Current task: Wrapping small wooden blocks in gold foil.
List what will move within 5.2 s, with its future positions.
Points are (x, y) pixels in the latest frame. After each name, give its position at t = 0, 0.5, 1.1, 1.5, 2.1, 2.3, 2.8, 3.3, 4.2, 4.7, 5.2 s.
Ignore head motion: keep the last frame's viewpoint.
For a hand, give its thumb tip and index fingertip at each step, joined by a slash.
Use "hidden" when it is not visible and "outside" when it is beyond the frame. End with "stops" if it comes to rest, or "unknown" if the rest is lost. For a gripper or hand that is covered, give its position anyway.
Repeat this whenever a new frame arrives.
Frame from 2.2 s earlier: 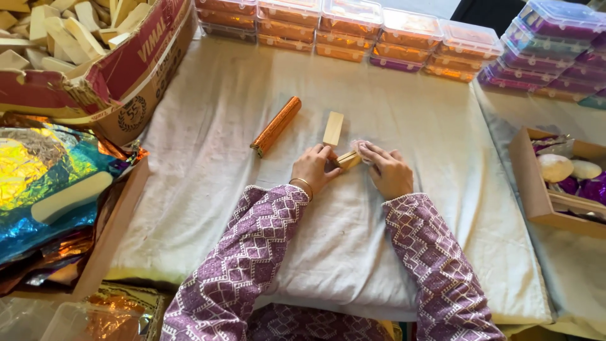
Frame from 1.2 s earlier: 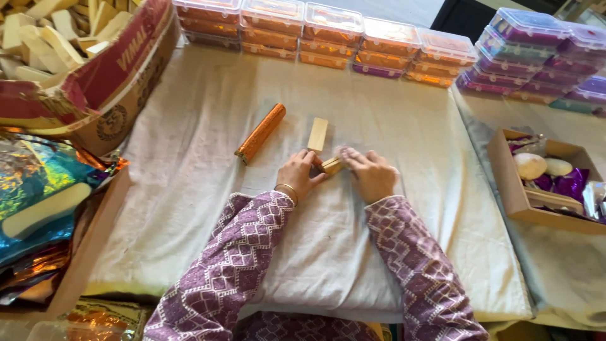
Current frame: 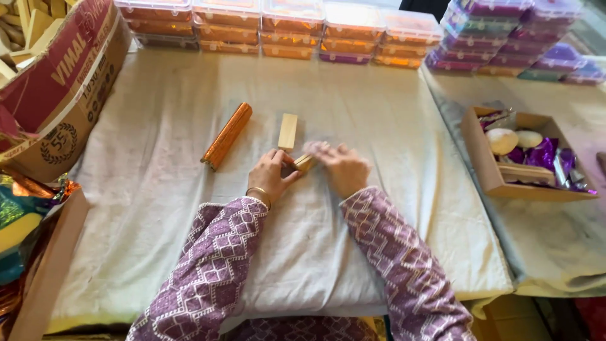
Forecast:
small grooved wooden block: (306, 161) (315, 154) (313, 155) (314, 154) (309, 160) (314, 152) (320, 150) (310, 152) (308, 162) stops
small pale pink cloth: (314, 149) (302, 158) (297, 162) (295, 162) (315, 146) (299, 158) (304, 156) (319, 163) (297, 161) (313, 151) (319, 149)
right hand: (322, 162)/(312, 149) (313, 168)/(303, 157) (307, 171)/(298, 161) (305, 170)/(299, 163) (317, 158)/(311, 151) (311, 167)/(305, 157) (314, 164)/(308, 154) (323, 162)/(321, 157) (306, 170)/(299, 160) (313, 162)/(309, 155) (320, 158)/(317, 152)

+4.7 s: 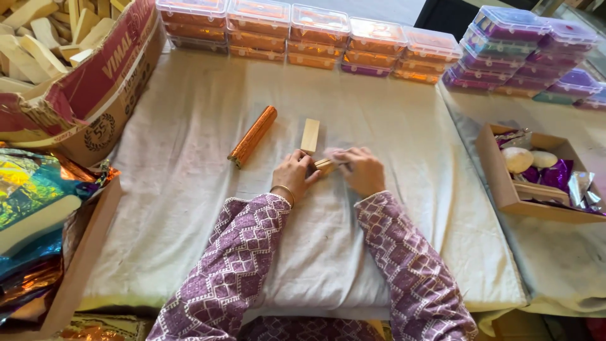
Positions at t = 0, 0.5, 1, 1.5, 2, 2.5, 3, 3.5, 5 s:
small grooved wooden block: (326, 164) (326, 164) (331, 152) (333, 154) (334, 157) (334, 157) (327, 161) stops
small pale pink cloth: (334, 154) (340, 153) (319, 154) (319, 161) (317, 162) (318, 160) (328, 155) (333, 152) (342, 150)
left hand: (319, 173)/(309, 164) (319, 174)/(309, 164) (319, 170)/(311, 157) (318, 171)/(312, 152) stops
right hand: (334, 164)/(330, 158) (340, 161)/(338, 155) (333, 165)/(325, 152) (331, 172)/(321, 157) (329, 174)/(321, 162) (329, 173)/(322, 160) (333, 168)/(328, 158) (336, 163)/(332, 155) (346, 160)/(344, 153)

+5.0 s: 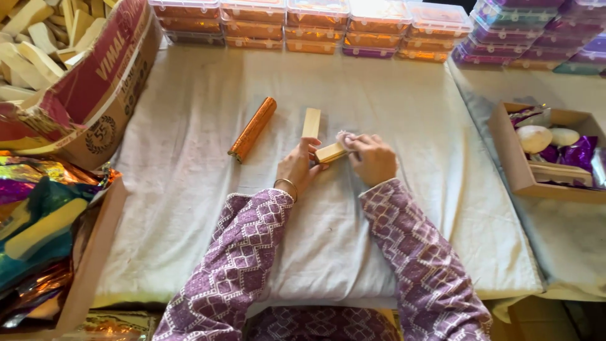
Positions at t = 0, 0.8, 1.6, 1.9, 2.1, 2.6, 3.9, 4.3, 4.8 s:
small grooved wooden block: (331, 152) (336, 158) (345, 159) (341, 158) (333, 148) (331, 152) (336, 149) stops
small pale pink cloth: (346, 141) (355, 133) (356, 132) (354, 133) (352, 134) (346, 145) (325, 155) (336, 150) (318, 157)
left hand: (328, 166)/(316, 144) (321, 166)/(326, 151) (337, 177)/(335, 158) (327, 167)/(322, 161) (324, 164)/(320, 157) (322, 165)/(310, 143) stops
right hand: (350, 151)/(348, 144) (364, 146)/(362, 129) (363, 145)/(361, 131) (363, 145)/(359, 133) (362, 147)/(357, 134) (349, 153)/(340, 143) (338, 159)/(332, 150) (342, 155)/(337, 145) (333, 164)/(328, 154)

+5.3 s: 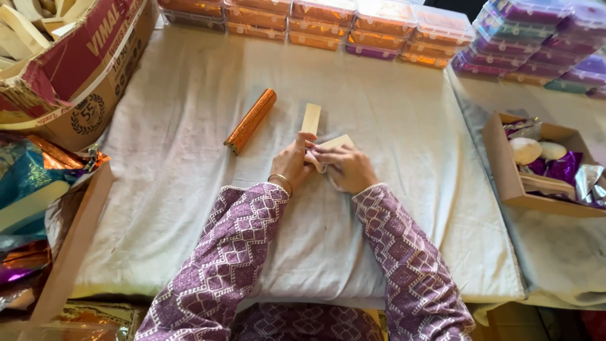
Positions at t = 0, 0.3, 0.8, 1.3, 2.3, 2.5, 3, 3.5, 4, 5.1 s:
small pale pink cloth: (315, 158) (324, 147) (317, 152) (333, 143) (337, 142) (323, 147) (316, 152) (320, 153) (326, 148) (329, 147)
right hand: (331, 162)/(324, 155) (334, 153)/(330, 143) (330, 159)/(325, 150) (338, 155)/(331, 142) (342, 152)/(338, 141) (338, 153)/(335, 144) (330, 160)/(325, 150) (332, 160)/(325, 150) (334, 157)/(328, 148) (343, 156)/(332, 146)

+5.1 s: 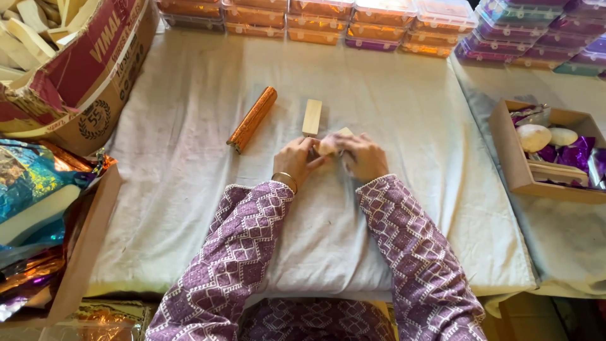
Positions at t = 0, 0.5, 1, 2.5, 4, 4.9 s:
small pale pink cloth: (330, 143) (343, 135) (342, 135) (340, 136) (322, 145) (331, 143)
left hand: (329, 158)/(315, 145) (326, 159)/(313, 131) (325, 159)/(314, 132) (326, 156)/(313, 133) (324, 156)/(318, 140) (321, 158)/(317, 143)
right hand: (344, 151)/(333, 142) (347, 149)/(337, 136) (348, 144)/(340, 131) (349, 145)/(341, 136) (339, 150)/(334, 142) (345, 149)/(339, 141)

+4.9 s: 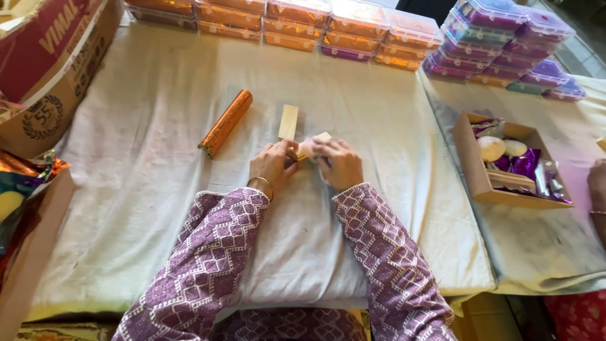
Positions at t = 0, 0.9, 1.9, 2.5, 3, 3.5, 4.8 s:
small grooved wooden block: (313, 146) (309, 150) (313, 148) (308, 153) (306, 156) (306, 157) (311, 153)
small pale pink cloth: (308, 148) (320, 142) (304, 152) (309, 144) (307, 149) (320, 141) (323, 145)
right hand: (321, 154)/(316, 146) (327, 150)/(322, 141) (318, 157)/(315, 151) (320, 152)/(313, 141) (320, 156)/(313, 142) (326, 151)/(326, 129) (328, 152)/(327, 147)

